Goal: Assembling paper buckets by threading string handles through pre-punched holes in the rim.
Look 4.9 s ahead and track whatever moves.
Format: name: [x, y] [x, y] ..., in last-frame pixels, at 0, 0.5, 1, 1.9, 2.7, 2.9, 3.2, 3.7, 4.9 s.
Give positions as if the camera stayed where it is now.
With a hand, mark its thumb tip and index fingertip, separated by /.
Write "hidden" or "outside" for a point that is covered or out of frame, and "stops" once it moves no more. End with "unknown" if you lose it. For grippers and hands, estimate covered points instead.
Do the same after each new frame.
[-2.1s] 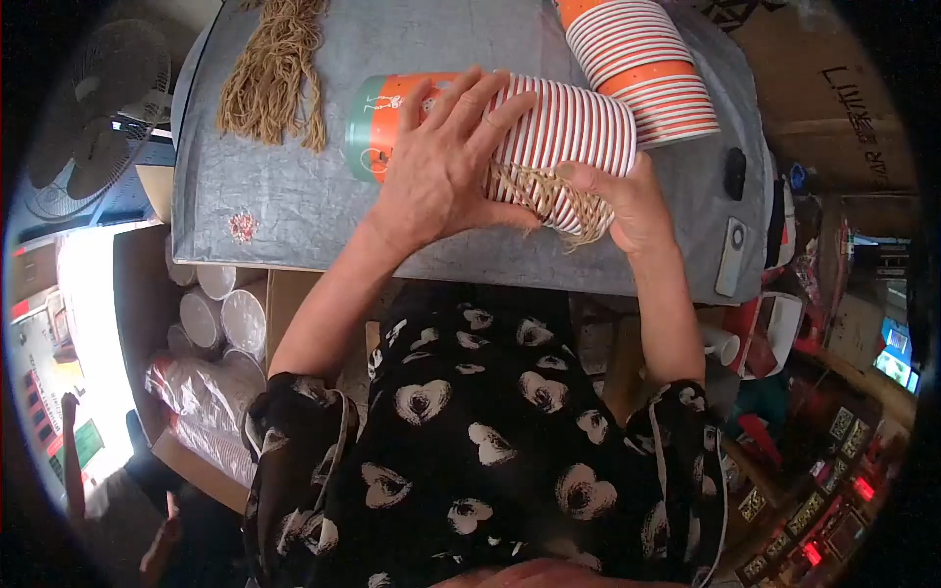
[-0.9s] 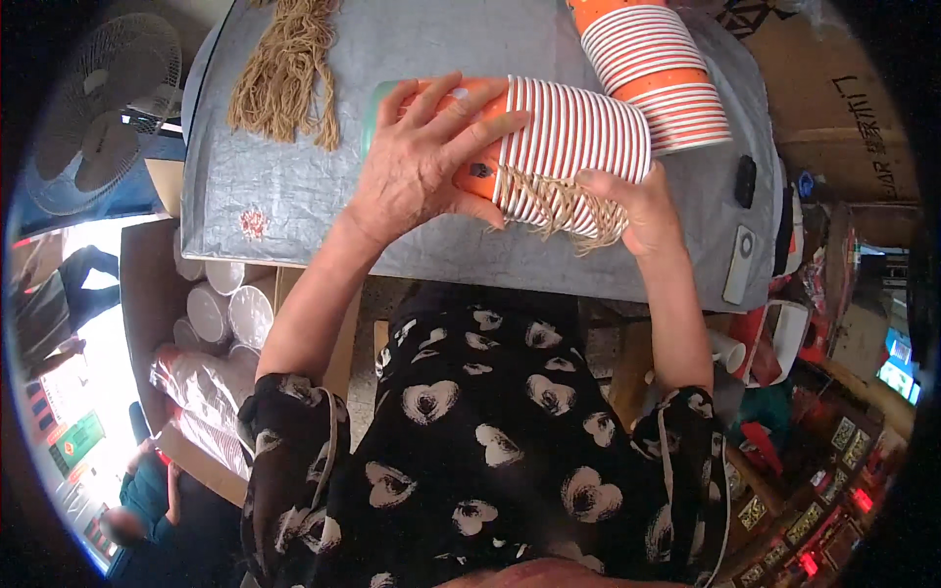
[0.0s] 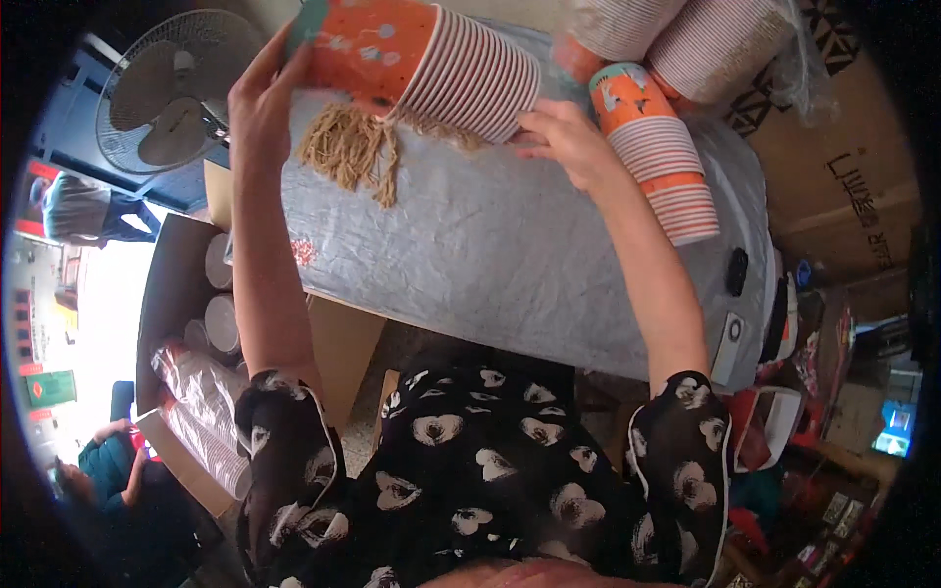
stack of paper buckets with string handles: [419, 62] [507, 73] [536, 81] [529, 92] stops
orange paper bucket: hidden hidden hidden [674, 239] [683, 221] [687, 231] [702, 295] [536, 228] [532, 202]
left hand: [309, 50]/[301, 24] [523, 36]/[545, 15] [554, 45]/[576, 26] [624, 232]/[629, 219] [656, 205]/[648, 197] [656, 202]/[650, 195] [628, 199]/[622, 195] [486, 207]/[485, 208] [410, 209]/[409, 202]
right hand: [518, 113]/[504, 117] [528, 145]/[515, 149] [552, 165]/[541, 162] [684, 248]/[671, 241] [674, 214]/[664, 218] [682, 232]/[676, 230] [678, 330]/[683, 326] [529, 302]/[546, 267] [545, 268]/[566, 237]

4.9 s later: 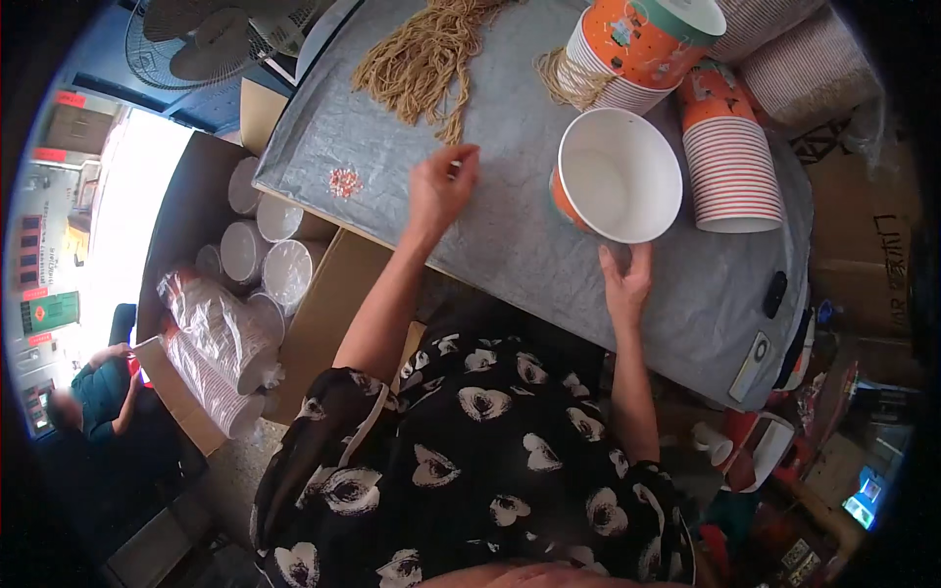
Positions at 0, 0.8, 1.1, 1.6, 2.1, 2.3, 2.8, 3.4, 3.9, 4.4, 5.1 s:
orange paper bucket: [615, 176] [618, 176] [618, 176] [618, 176] [618, 176] [618, 176] [618, 176] [618, 176] [612, 220] [614, 230] [617, 228]
piece of jute string: hidden [471, 161] [522, 182] [531, 203] [609, 267] [614, 267] [588, 292] [605, 279] [622, 274] [601, 283] [599, 283]
left hand: [476, 156]/[475, 148] [480, 183]/[477, 183] [551, 273]/[551, 277] [559, 258]/[567, 260] [507, 188]/[514, 181] [514, 194]/[519, 186] [575, 285]/[572, 281] [576, 271]/[580, 255] [556, 275]/[570, 269] [550, 289]/[572, 280] [556, 287]/[573, 279]
right hand: [604, 247]/[631, 220] [613, 252]/[622, 239] [565, 269]/[554, 267] [572, 303]/[567, 303] [686, 333]/[681, 332] [696, 333]/[692, 331] [622, 295]/[629, 264] [621, 281]/[616, 282] [632, 275]/[632, 278] [613, 280]/[618, 285] [610, 281]/[617, 286]

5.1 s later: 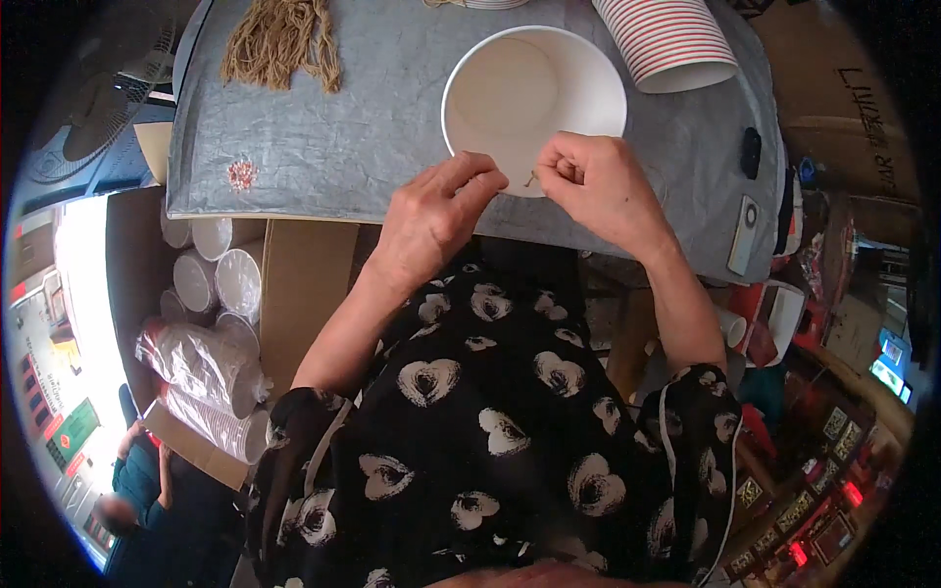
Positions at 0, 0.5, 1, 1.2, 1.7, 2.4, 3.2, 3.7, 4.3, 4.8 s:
orange paper bucket: [534, 109] [525, 91] [509, 69] [540, 103] [531, 93] [517, 80] [458, 34] [469, 34] stops
piece of jute string: [532, 176] [532, 163] [569, 77] [574, 68] [566, 75] [556, 91] [504, 140] [503, 149] [502, 129] [494, 128]
left hand: [483, 196]/[498, 181] [483, 179]/[519, 167] [502, 97]/[516, 84] [522, 101]/[533, 93] [528, 105]/[538, 95] [515, 89]/[519, 63] [475, 112]/[478, 84] [496, 143]/[498, 145] [497, 137]/[503, 145] [488, 130]/[496, 138]
right hand: [544, 170]/[556, 174] [540, 155]/[537, 152] [555, 128]/[564, 95] [545, 115]/[569, 81] [545, 107]/[566, 88] [567, 105]/[578, 99] [538, 173]/[527, 172] [525, 183]/[515, 184] [506, 158]/[496, 163] [550, 189]/[538, 189]

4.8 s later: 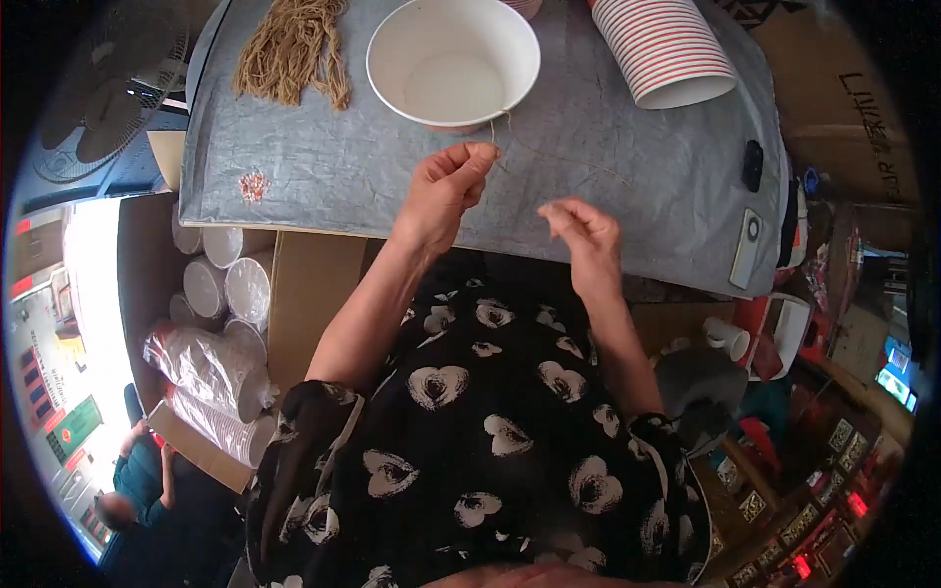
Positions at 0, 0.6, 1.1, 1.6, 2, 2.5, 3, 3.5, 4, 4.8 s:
piece of jute string: [496, 147] [509, 161] [532, 160] [566, 136] [566, 127] [574, 129] [575, 133] [566, 144] [566, 153] [549, 143]
left hand: [490, 149]/[498, 157] [501, 162]/[494, 158] [523, 123]/[521, 116] [557, 104]/[562, 125] [557, 115]/[571, 136] [552, 129]/[559, 139] [552, 131]/[557, 142] [550, 155]/[554, 148] [541, 159]/[544, 148] [529, 147]/[525, 132]
right hand: [551, 207]/[539, 206] [530, 187]/[522, 192] [553, 194]/[554, 192] [578, 141]/[584, 127] [586, 105]/[574, 116] [606, 108]/[587, 127] [610, 127]/[594, 136] [588, 128]/[575, 134] [580, 128]/[569, 133] [574, 124]/[560, 128]

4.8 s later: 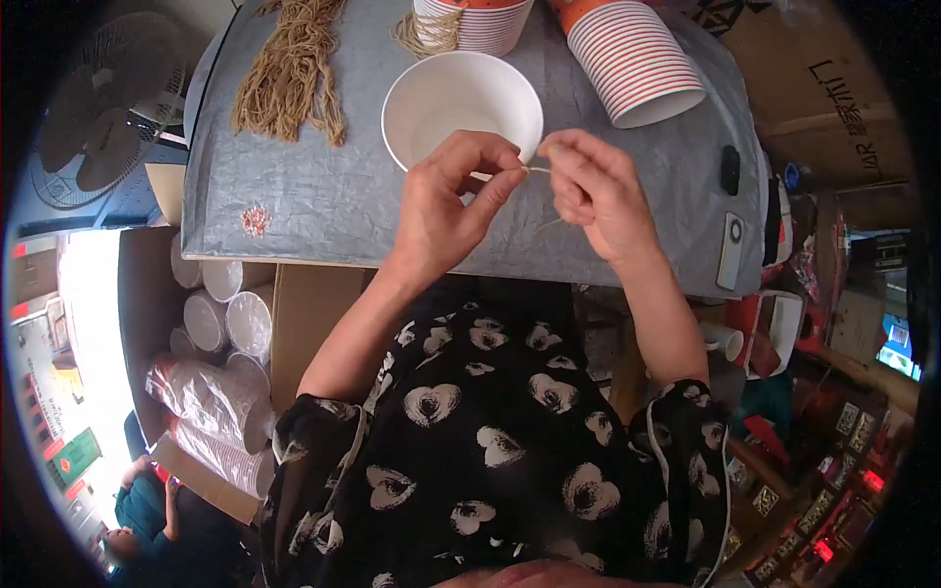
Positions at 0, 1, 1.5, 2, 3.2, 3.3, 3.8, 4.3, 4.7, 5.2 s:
piece of jute string: [537, 171] [532, 163] [539, 173] [535, 179] [537, 184] [539, 184] [543, 183] [547, 190] [547, 190] [547, 181]
left hand: [518, 175]/[514, 162] [520, 166]/[523, 159] [528, 177]/[529, 168] [527, 183]/[527, 177] [527, 182]/[524, 179] [529, 184]/[525, 181] [530, 183]/[528, 179] [533, 189]/[530, 186] [537, 189]/[534, 184] [537, 186]/[539, 186]
right hand: [558, 152]/[545, 156] [539, 176]/[544, 169] [550, 170]/[540, 172] [548, 164]/[535, 167] [549, 173]/[539, 179] [553, 173]/[545, 182] [560, 182]/[544, 171] [562, 183]/[555, 183] [560, 182]/[547, 180] [561, 176]/[551, 176]

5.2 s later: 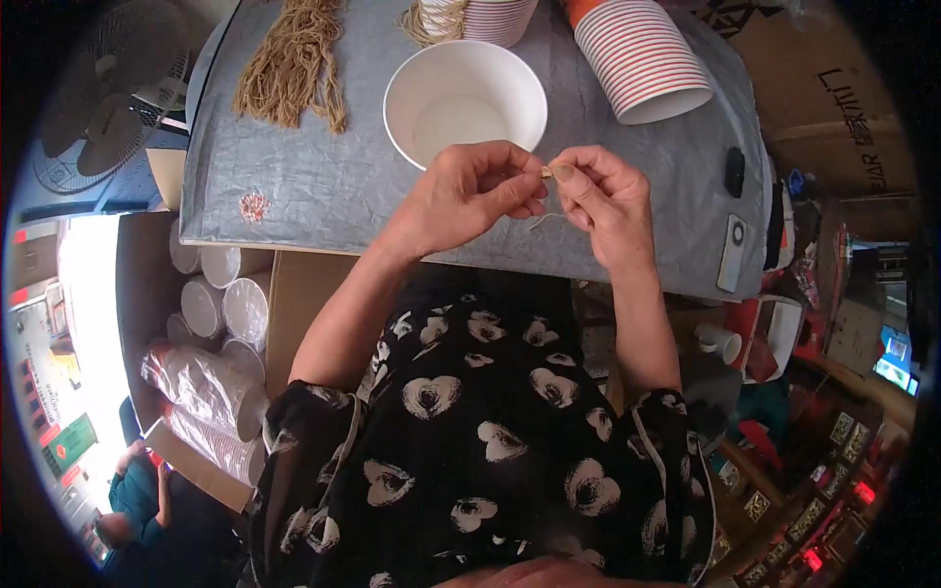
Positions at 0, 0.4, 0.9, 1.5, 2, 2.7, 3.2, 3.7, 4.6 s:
orange paper bucket: [465, 106] [465, 106] [465, 106] [465, 106] [465, 105] [445, 104] [445, 104] [445, 104] [478, 120]
piece of jute string: [547, 173] [549, 172] [551, 166] [576, 153] [633, 169] [611, 157] [524, 121] [523, 217] [458, 157]
left hand: [537, 177]/[540, 178] [539, 178]/[544, 180] [536, 179]/[551, 164] [544, 161]/[541, 149] [508, 166]/[499, 161] [579, 223]/[580, 217] [502, 235]/[499, 233] [477, 229]/[479, 213] [418, 176]/[415, 148]
right hand: [562, 168]/[552, 168] [567, 162]/[558, 162] [573, 156]/[565, 156] [605, 161]/[598, 163] [720, 200]/[713, 184] [686, 172]/[671, 155] [592, 181]/[594, 157] [555, 204]/[549, 207] [464, 154]/[468, 158]

